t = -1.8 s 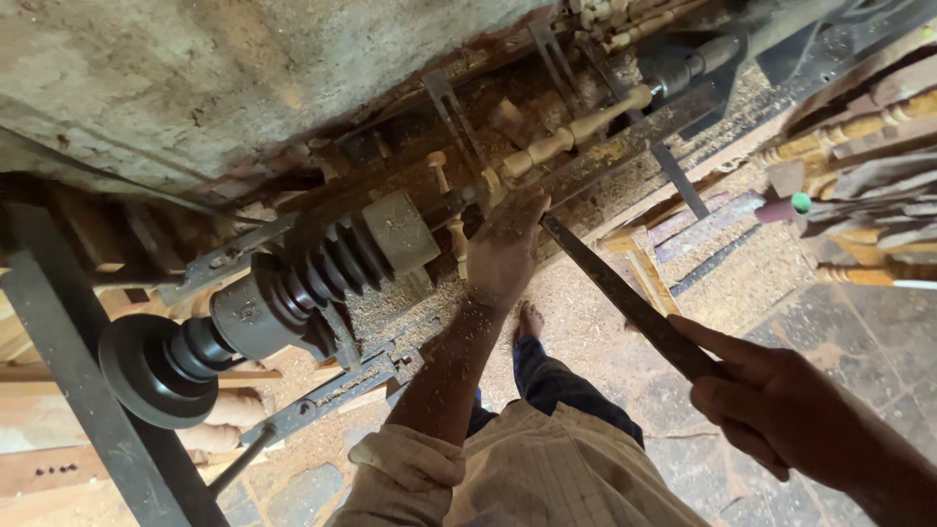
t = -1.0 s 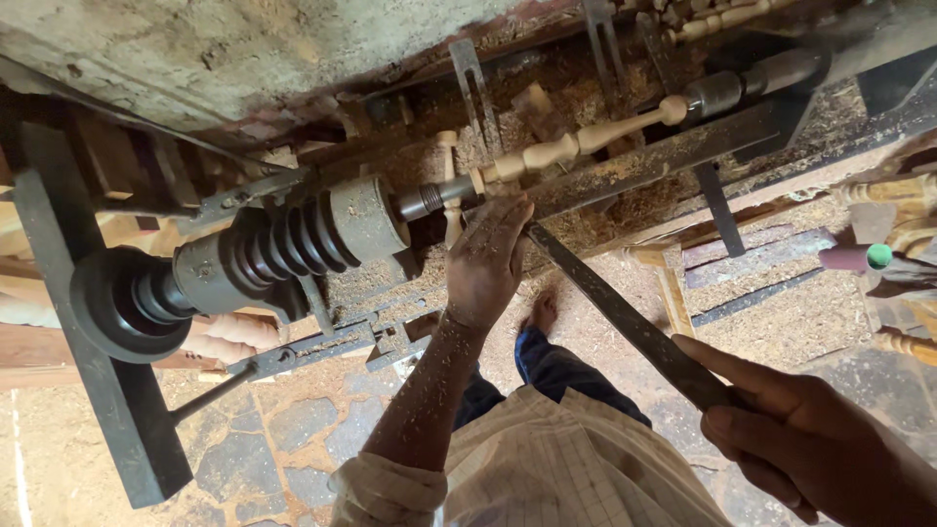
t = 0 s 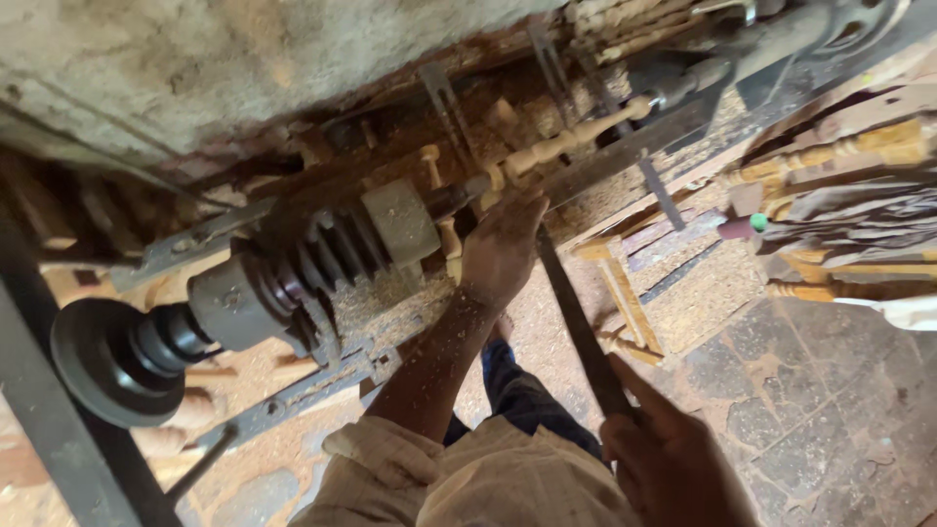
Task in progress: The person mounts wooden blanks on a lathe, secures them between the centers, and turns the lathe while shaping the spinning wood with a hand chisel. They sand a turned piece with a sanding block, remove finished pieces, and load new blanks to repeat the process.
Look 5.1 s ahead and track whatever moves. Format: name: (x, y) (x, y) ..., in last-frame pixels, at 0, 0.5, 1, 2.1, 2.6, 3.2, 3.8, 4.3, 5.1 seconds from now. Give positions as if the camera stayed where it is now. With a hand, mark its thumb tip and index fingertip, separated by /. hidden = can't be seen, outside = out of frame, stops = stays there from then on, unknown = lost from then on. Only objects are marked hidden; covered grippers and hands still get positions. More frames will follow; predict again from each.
long flat steel chisel: (581, 337) (550, 344) (540, 343) (640, 311) (655, 288) (610, 325) (660, 304) (628, 316) (546, 347)
left hand: (522, 222)/(541, 201) (518, 234)/(542, 209) (519, 228)/(539, 209) (536, 221)/(547, 199) (526, 216)/(535, 199) (507, 219)/(531, 196) (523, 216)/(533, 195) (517, 214)/(531, 196) (545, 235)/(545, 211)
right hand: (608, 425)/(606, 372) (554, 434)/(571, 372) (537, 433)/(560, 369) (698, 384)/(675, 334) (726, 333)/(685, 295) (681, 430)/(649, 347) (726, 360)/(683, 307) (692, 388)/(659, 332) (548, 435)/(566, 362)

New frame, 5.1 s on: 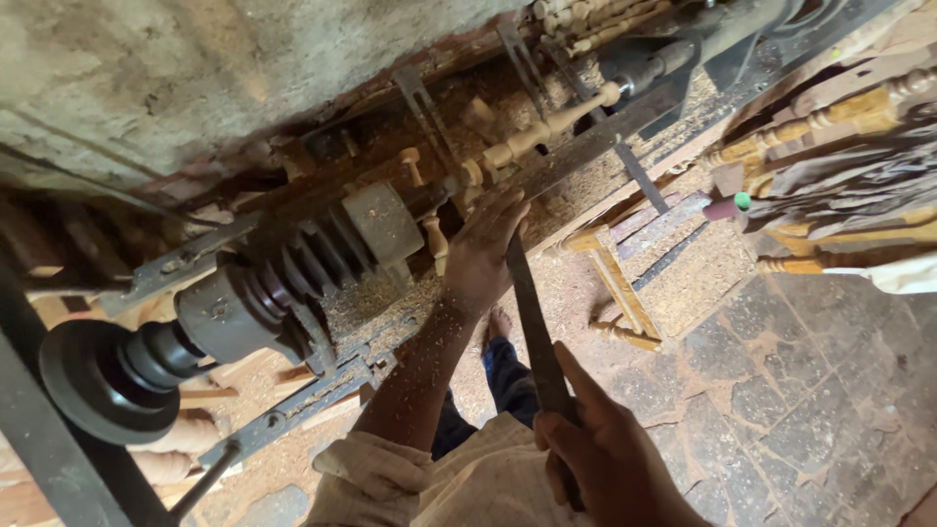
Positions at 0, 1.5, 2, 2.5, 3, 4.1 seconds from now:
long flat steel chisel: (536, 337) (638, 307) (649, 279) (609, 309) (557, 331) (498, 354)
left hand: (527, 228)/(525, 203) (520, 212)/(523, 187) (509, 213)/(512, 191) (491, 213)/(508, 188) (510, 212)/(512, 188) (513, 241)/(516, 209)
right hand: (542, 421)/(556, 350) (688, 357)/(653, 307) (711, 313)/(666, 275) (667, 366)/(638, 314) (590, 420)/(578, 333) (492, 455)/(507, 349)

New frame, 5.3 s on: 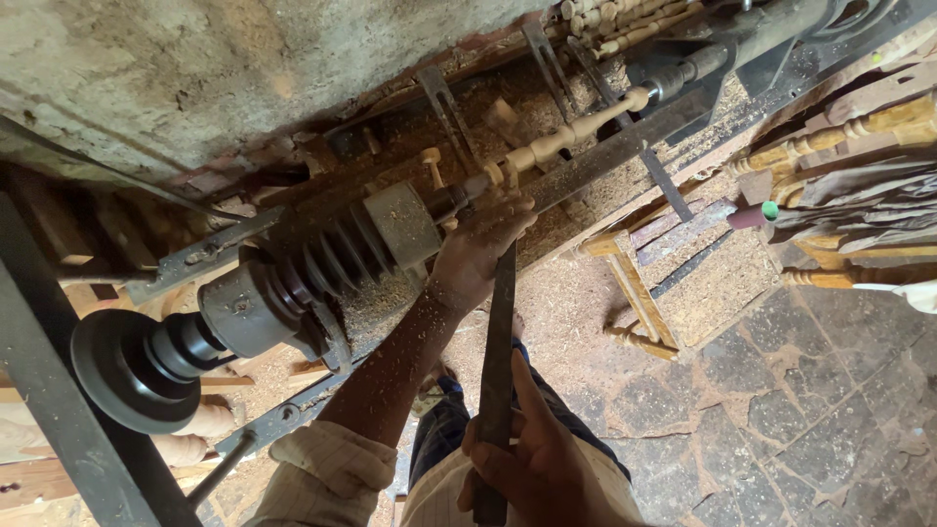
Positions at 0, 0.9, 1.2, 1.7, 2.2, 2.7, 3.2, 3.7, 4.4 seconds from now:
long flat steel chisel: (498, 359) (615, 334) (693, 300) (700, 275) (637, 315) (673, 314) (725, 270) (741, 262) (621, 201)
left hand: (527, 241)/(533, 213) (524, 228)/(545, 196) (535, 218)/(544, 192) (523, 219)/(537, 193) (515, 230)/(536, 196) (516, 219)/(534, 191) (506, 215)/(522, 192) (616, 223)/(625, 201) (545, 133)/(515, 137)
right hand: (481, 449)/(517, 356) (648, 409)/(621, 331) (734, 372)/(670, 307) (741, 376)/(677, 303) (655, 441)/(618, 348) (697, 406)/(647, 320) (744, 353)/(665, 284) (733, 357)/(728, 345) (581, 237)/(592, 241)

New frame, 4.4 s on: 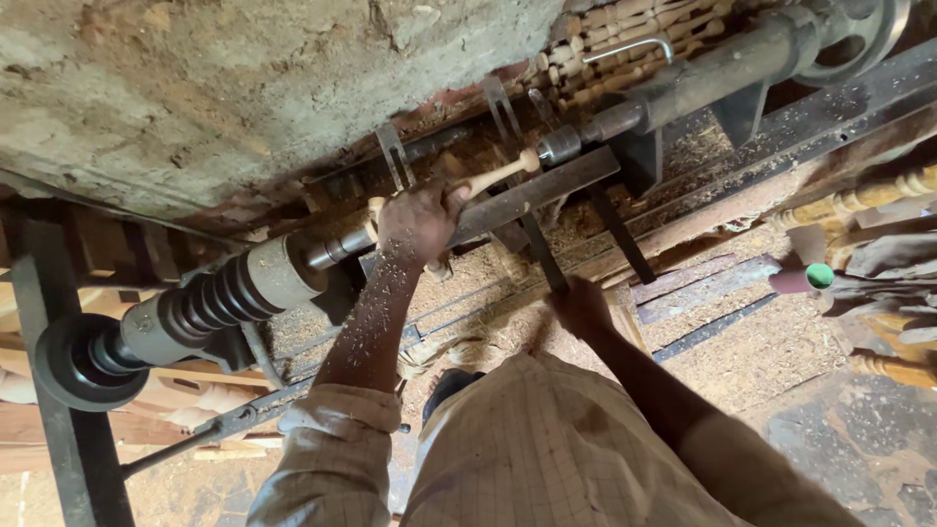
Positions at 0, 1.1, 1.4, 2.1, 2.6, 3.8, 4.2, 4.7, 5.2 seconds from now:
long flat steel chisel: (546, 261) (529, 245) stops
turned wooden spindle: (466, 189) (465, 191) (475, 188) (438, 198) (454, 170) (485, 180) (465, 193) (454, 186) (463, 190)
left hand: (463, 191)/(446, 192) (522, 170)/(500, 191) (526, 165)/(502, 180) (481, 334)/(464, 306) outside (400, 448)/(375, 439) (423, 410)/(386, 408) (488, 464)/(488, 458) (453, 446)/(447, 440)
right hand: (544, 289)/(560, 294) (650, 407)/(647, 401) (650, 397)/(642, 389) (457, 200)/(455, 157) (457, 175)/(479, 154) (483, 185)/(505, 170) (465, 193)/(484, 171) (450, 183)/(455, 181) (475, 156)/(473, 157)

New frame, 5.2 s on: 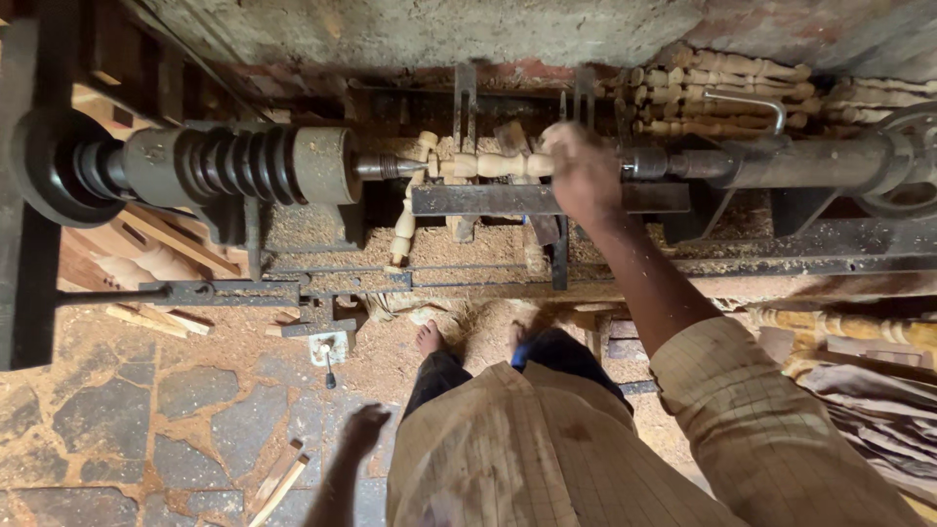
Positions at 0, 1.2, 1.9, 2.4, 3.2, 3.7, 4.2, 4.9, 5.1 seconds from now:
turned wooden spindle: (527, 165) (491, 187) (452, 198) (432, 200) (470, 117) outside (924, 145) hidden hidden
metal tailstock handwheel: (905, 176) (917, 158) (926, 162) (926, 162) (926, 162) (926, 162) (926, 162) hidden hidden
left hand: (396, 401)/(390, 394) (462, 199)/(450, 166) (432, 215)/(433, 199) (417, 210)/(410, 191) (456, 143)/(445, 112) (686, 284)/(666, 230) (547, 335)/(536, 293) (511, 413)/(487, 378) (460, 504)/(425, 478)
right hand: (552, 138)/(547, 138) (926, 64)/(925, 54) outside outside (780, 298)/(770, 270) outside/(927, 263) outside/(923, 116) (678, 247)/(669, 221) (490, 360)/(463, 282)

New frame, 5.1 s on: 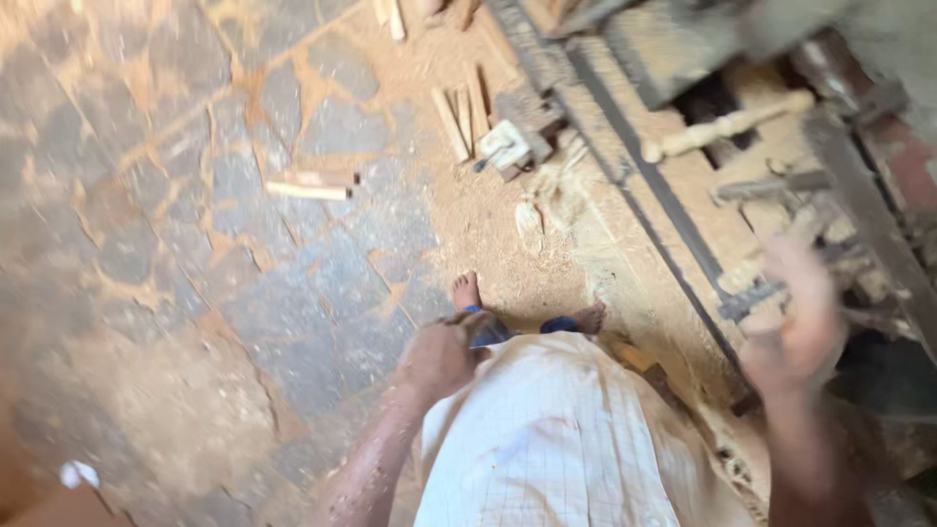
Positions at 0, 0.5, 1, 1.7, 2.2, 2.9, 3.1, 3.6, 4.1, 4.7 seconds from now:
square wooden blank: (477, 100) (477, 100) (477, 100) (473, 96) (421, 113) (288, 142) (315, 153) (558, 263) (632, 260) (739, 210)
left hand: (490, 354)/(482, 310) (400, 343)/(384, 315) (426, 318)/(404, 298) (387, 298)/(381, 288) (394, 308)/(391, 297) (301, 147)/(309, 125) (326, 173)/(310, 108) (469, 213)/(477, 181) (582, 215)/(601, 229) (707, 227)/(753, 157)
right hand: (759, 309)/(800, 237) (458, 147)/(464, 101) (392, 243)/(402, 236) (489, 146)/(498, 141) (442, 157)/(459, 145) (400, 225)/(407, 207) (419, 215)/(427, 180) (649, 319)/(702, 294) (632, 295)/(698, 273) (667, 294)/(681, 277)

